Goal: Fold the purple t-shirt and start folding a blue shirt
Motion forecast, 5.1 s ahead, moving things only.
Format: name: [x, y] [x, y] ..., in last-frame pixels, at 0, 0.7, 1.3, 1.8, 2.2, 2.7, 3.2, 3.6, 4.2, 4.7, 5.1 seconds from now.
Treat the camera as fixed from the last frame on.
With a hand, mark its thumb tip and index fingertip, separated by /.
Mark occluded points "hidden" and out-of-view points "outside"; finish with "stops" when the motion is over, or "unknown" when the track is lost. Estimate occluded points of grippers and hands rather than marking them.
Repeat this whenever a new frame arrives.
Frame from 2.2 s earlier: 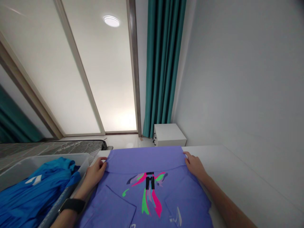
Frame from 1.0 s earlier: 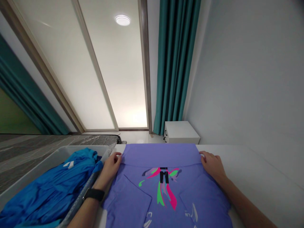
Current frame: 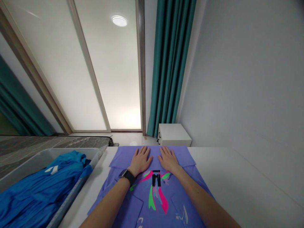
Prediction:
right hand: [160, 155]/[161, 147] [158, 152]/[159, 145] [172, 152]/[174, 146] [172, 153]/[174, 146] [171, 154]/[173, 147] [159, 155]/[160, 147] [175, 154]/[177, 147] [176, 154]/[177, 148] [175, 157]/[176, 149] [174, 159]/[175, 151] [187, 169]/[182, 159]

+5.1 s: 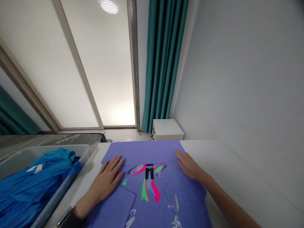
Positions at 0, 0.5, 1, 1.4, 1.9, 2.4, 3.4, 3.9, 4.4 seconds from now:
left hand: [121, 173]/[124, 159] [121, 175]/[124, 162] [124, 178]/[126, 163] [138, 194]/[142, 173] [133, 189]/[137, 171] [130, 184]/[136, 170] [145, 152]/[146, 145] stops
right hand: [178, 160]/[174, 152] [177, 169]/[173, 157] [167, 180]/[164, 164] [157, 194]/[153, 172] [161, 186]/[156, 170] [161, 185]/[154, 172] [148, 151]/[147, 144] [161, 147]/[162, 141] [166, 147]/[168, 141]

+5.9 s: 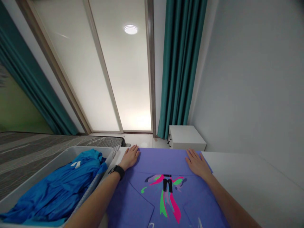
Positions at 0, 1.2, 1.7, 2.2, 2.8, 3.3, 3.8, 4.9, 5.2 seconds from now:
purple t-shirt: [167, 191] [167, 191] [166, 191] [168, 190] [167, 186] [167, 187] [167, 191] [169, 216] [171, 225]
left hand: [137, 152]/[139, 147] [133, 148]/[136, 147] [134, 149]/[135, 150] [135, 149]/[135, 150] [136, 149]/[135, 150] [136, 149]/[135, 150] [134, 148]/[134, 150] [124, 150]/[125, 150] [119, 163]/[120, 162]
right hand: [187, 159]/[187, 151] [187, 158]/[187, 151] [187, 158]/[187, 151] [194, 153]/[191, 148] [192, 151]/[189, 151] [192, 151]/[191, 151] [194, 149]/[192, 150] [205, 150]/[203, 150] [214, 164]/[210, 164]

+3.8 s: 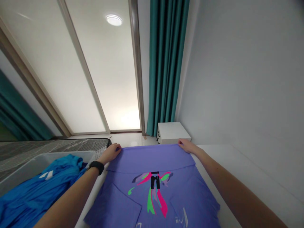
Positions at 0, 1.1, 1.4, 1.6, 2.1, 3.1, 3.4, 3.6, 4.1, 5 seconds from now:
purple t-shirt: [155, 188] [156, 196] [156, 201] [157, 208] [157, 210] [156, 213] [155, 214] [155, 213] [155, 214] [154, 218]
left hand: [120, 150]/[120, 151] [108, 152]/[109, 152] [101, 168]/[103, 166] [97, 192]/[101, 187] [97, 209]/[103, 202] [90, 216]/[95, 208] [90, 219]/[94, 212] stops
right hand: [179, 145]/[178, 146] [189, 144]/[187, 145] [196, 157]/[193, 157] [201, 177]/[197, 176] [206, 197]/[200, 192] [218, 197]/[214, 196] [212, 195]/[214, 201] [213, 195]/[215, 201] [214, 194]/[216, 201] [190, 191]/[185, 175]

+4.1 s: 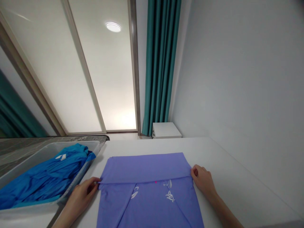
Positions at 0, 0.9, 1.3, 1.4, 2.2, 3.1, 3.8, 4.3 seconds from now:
purple t-shirt: [148, 189] [147, 189] [148, 189] [148, 188] [148, 181] [152, 175] [153, 175] [151, 178]
left hand: [99, 185]/[101, 184] [100, 185]/[101, 183] [100, 184]/[99, 183] [99, 184]/[100, 179] [184, 156]/[187, 158] [183, 151]/[183, 153] [191, 165]/[192, 156] [194, 179]/[190, 160]
right hand: [192, 169]/[193, 174] [174, 166]/[171, 157] [175, 162]/[175, 153] [175, 162]/[175, 153] [195, 164]/[190, 164] [195, 170]/[192, 169] [196, 170]/[192, 166] [198, 170]/[194, 166]

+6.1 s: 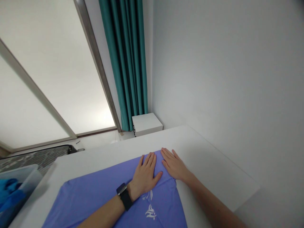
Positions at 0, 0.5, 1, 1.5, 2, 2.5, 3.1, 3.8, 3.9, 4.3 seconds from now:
purple t-shirt: [122, 194] [122, 194] [122, 194] [122, 194] [123, 208] [124, 208] [120, 211] [118, 208] [116, 209] [121, 208]
left hand: [161, 172]/[157, 156] [155, 170]/[153, 156] [128, 180]/[126, 163] [94, 195]/[93, 176] [51, 195]/[62, 189] [51, 194]/[61, 187] [51, 194]/[62, 182] [67, 185]/[74, 183] [65, 187]/[73, 184] [60, 189]/[62, 189]
right hand: [163, 160]/[160, 151] [154, 163]/[151, 154] [147, 167]/[145, 156] [100, 192]/[98, 178] outside outside [63, 199]/[60, 203] [72, 173]/[74, 174] [69, 177]/[69, 178] outside

